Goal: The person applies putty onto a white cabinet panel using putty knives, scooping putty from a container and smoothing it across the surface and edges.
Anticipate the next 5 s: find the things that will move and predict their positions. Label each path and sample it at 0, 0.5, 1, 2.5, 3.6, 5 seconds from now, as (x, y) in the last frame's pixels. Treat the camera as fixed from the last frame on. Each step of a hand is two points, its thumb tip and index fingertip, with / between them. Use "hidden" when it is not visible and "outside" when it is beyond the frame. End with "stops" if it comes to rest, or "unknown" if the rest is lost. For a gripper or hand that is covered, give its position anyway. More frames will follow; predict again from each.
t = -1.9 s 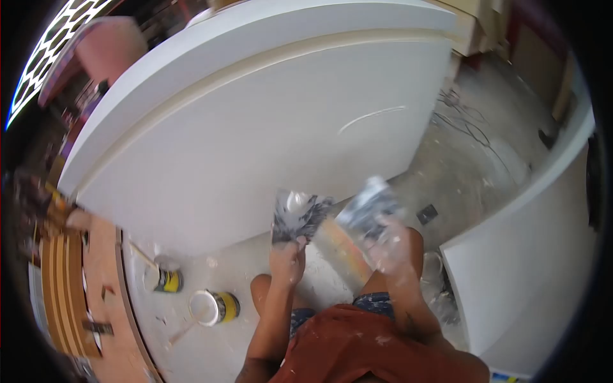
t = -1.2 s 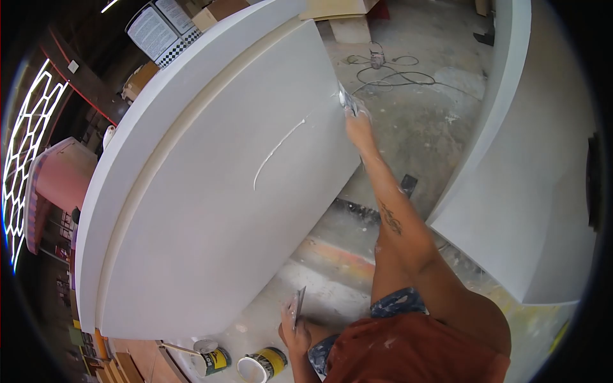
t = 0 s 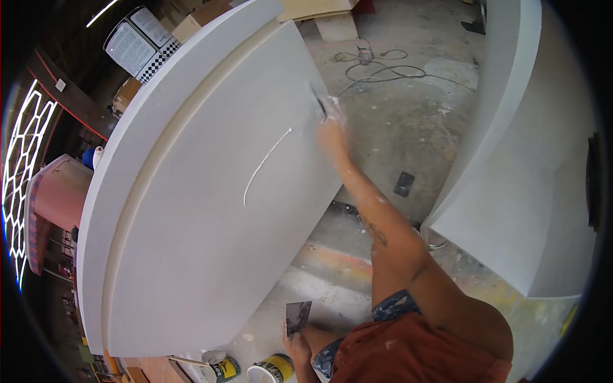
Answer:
wide metal putty scraper: (298, 316) (290, 320) (290, 323) (290, 322) (293, 322) (298, 283)
smaller dark metal putty scraper: (319, 103) (244, 218) (334, 130) (250, 215) (282, 153) (333, 242)
left hand: (298, 334)/(297, 320) (297, 335)/(287, 319) (296, 339)/(286, 321) (296, 337)/(287, 317) (297, 338)/(290, 319) (291, 304)/(302, 283)
right hand: (321, 113)/(323, 97) (258, 228)/(245, 203) (334, 140)/(336, 129) (263, 226)/(253, 200) (291, 171)/(289, 144) (333, 269)/(328, 246)

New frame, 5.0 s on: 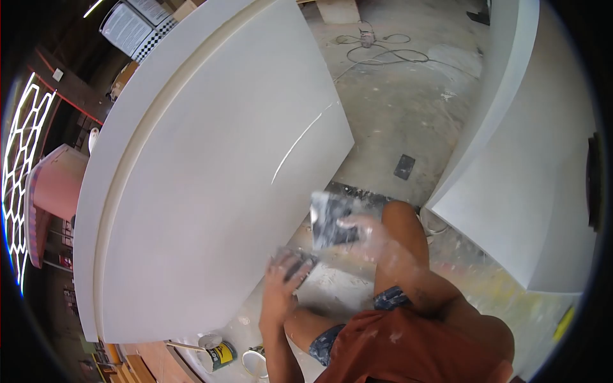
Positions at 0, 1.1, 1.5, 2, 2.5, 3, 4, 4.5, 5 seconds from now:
wide metal putty scraper: (298, 262) (304, 298) (303, 303) (290, 302) (295, 301) (293, 302) (294, 313) (292, 313) (284, 286)
smaller dark metal putty scraper: (335, 220) (343, 104) (318, 117) (265, 202) (340, 110) (297, 131) (339, 105) (278, 184) (277, 239)
left hand: (291, 284)/(303, 262) (302, 313)/(300, 295) (301, 318)/(298, 303) (294, 319)/(282, 301) (298, 318)/(287, 298) (296, 318)/(287, 298) (275, 314)/(281, 302) (274, 313)/(281, 303) (267, 288)/(271, 278)
right hand: (335, 248)/(330, 223) (344, 109)/(345, 99) (323, 131)/(323, 110) (268, 216)/(262, 190) (335, 120)/(339, 103) (307, 150)/(303, 120) (339, 115)/(340, 98) (285, 198)/(280, 172) (286, 247)/(271, 231)

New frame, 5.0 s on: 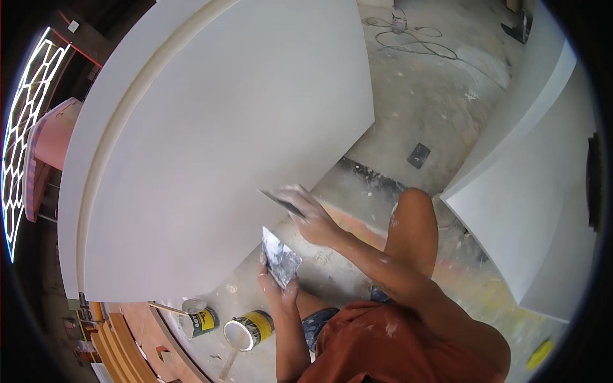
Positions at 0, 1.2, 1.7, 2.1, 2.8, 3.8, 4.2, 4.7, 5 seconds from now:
wide metal putty scraper: (281, 258) (312, 268) (302, 270) (296, 271) (296, 278) (284, 282) (275, 243) (298, 267) (288, 277)
smaller dark metal putty scraper: (283, 203) (373, 76) (370, 76) (308, 119) (363, 96) (273, 185) (291, 247) (358, 79) (295, 140)
left hand: (262, 257)/(268, 247) (306, 283)/(307, 261) (296, 288)/(294, 268) (293, 289)/(285, 271) (287, 290)/(283, 272) (267, 280)/(273, 271) (259, 244)/(268, 234) (271, 261)/(280, 246) (264, 272)/(273, 261)
right hand: (291, 214)/(278, 193) (373, 80)/(374, 71) (368, 79)/(370, 67) (308, 137)/(313, 106) (358, 101)/(362, 90) (279, 197)/(276, 169) (295, 250)/(279, 236) (356, 95)/(362, 73) (299, 161)/(305, 128)

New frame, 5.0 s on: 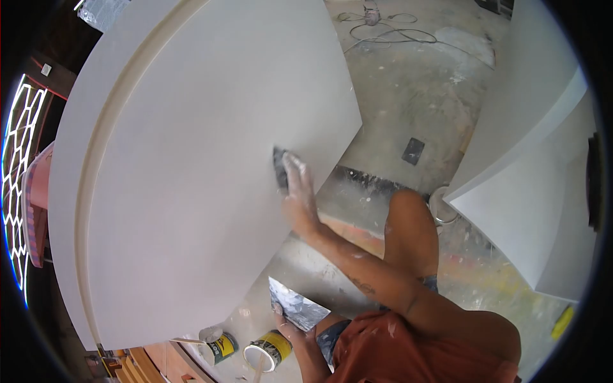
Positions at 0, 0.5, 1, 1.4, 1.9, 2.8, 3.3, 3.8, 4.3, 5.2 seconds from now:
wide metal putty scraper: (298, 305) (291, 301) (310, 299) (305, 308) (295, 308) (303, 314) (296, 312) (309, 350) (308, 358) (309, 343)
smaller dark metal putty scraper: (281, 169) (279, 250) (357, 100) (322, 140) (279, 228) (309, 129) (290, 264) (345, 309) (360, 210) (362, 87)
left hand: (273, 305)/(280, 291) (271, 301)/(276, 289) (279, 300)/(283, 279) (281, 307)/(287, 291) (275, 306)/(279, 295) (278, 312)/(284, 299) (277, 315)/(282, 302) (288, 355)/(292, 334) (286, 369)/(289, 353) (291, 350)/(294, 337)
right hand: (289, 190)/(289, 154) (289, 263)/(273, 246) (355, 110)/(356, 91) (325, 155)/(324, 131) (287, 239)/(274, 219) (310, 148)/(312, 121) (297, 276)/(278, 265) (343, 312)/(327, 302) (319, 364)/(304, 348) (359, 95)/(356, 88)

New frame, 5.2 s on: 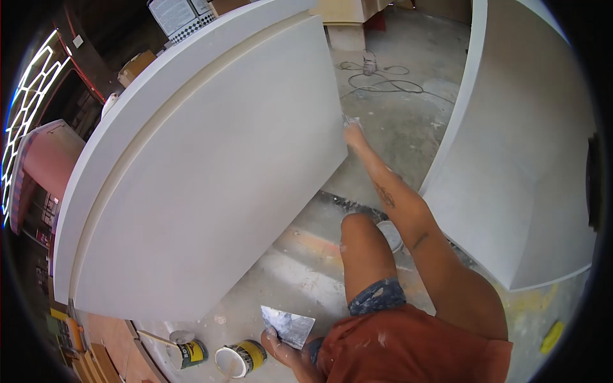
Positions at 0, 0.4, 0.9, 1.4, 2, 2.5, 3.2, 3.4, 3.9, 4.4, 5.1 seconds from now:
wide metal putty scraper: (287, 327) (286, 330) (288, 323) (287, 313) (277, 321) (241, 334) (275, 343) (276, 344) (280, 338) stops
smaller dark metal putty scraper: (348, 122) (346, 122) (334, 51) (305, 303) (280, 302) (282, 323) (307, 276) (301, 290) (290, 315) (287, 323) (297, 310)
left hand: (270, 330)/(274, 321) (267, 332)/(274, 324) (266, 326)/(273, 315) (265, 307)/(275, 293) (266, 322)/(276, 321) (241, 345)/(252, 341) (263, 348)/(267, 337) (254, 347)/(260, 335) (259, 343)/(264, 329) stops
right hand: (345, 127)/(343, 122) (343, 126)/(344, 123) (333, 60)/(338, 53) (308, 281)/(293, 273) (282, 297)/(278, 289) (285, 324)/(286, 317) (313, 298)/(306, 292) (292, 340)/(276, 340) (297, 326)/(288, 314) (293, 330)/(276, 322) (300, 313)/(278, 309)

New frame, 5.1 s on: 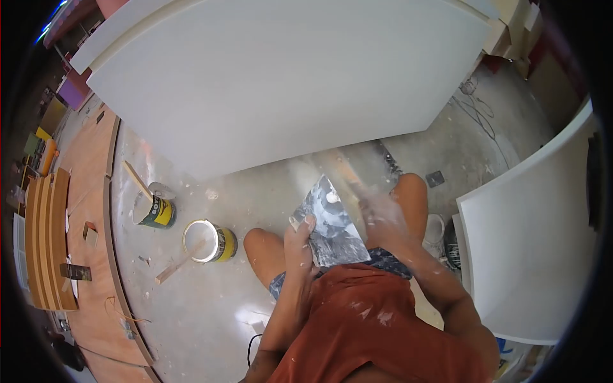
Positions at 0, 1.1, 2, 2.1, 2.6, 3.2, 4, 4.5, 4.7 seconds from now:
wide metal putty scraper: (330, 224) (327, 228) (322, 228) (322, 228) (337, 236) (311, 237) (292, 214) (331, 236) (315, 225)
smaller dark metal putty scraper: (369, 204) (375, 180) (366, 228) (367, 228) (366, 233) (365, 203) (350, 221) (376, 168) (370, 225)
left hand: (314, 216)/(320, 204) (305, 219)/(316, 210) (307, 221)/(308, 218) (310, 219)/(313, 219) (321, 225)/(322, 240) (309, 226)/(318, 238) (275, 214)/(279, 207) (325, 241)/(322, 233) (295, 218)/(307, 211)
right hand: (364, 211)/(352, 191) (385, 184)/(376, 181) (365, 229)/(363, 222) (364, 228)/(362, 223) (353, 234)/(354, 231) (369, 199)/(361, 199) (363, 220)/(356, 215) (374, 193)/(379, 179) (356, 218)/(358, 193)

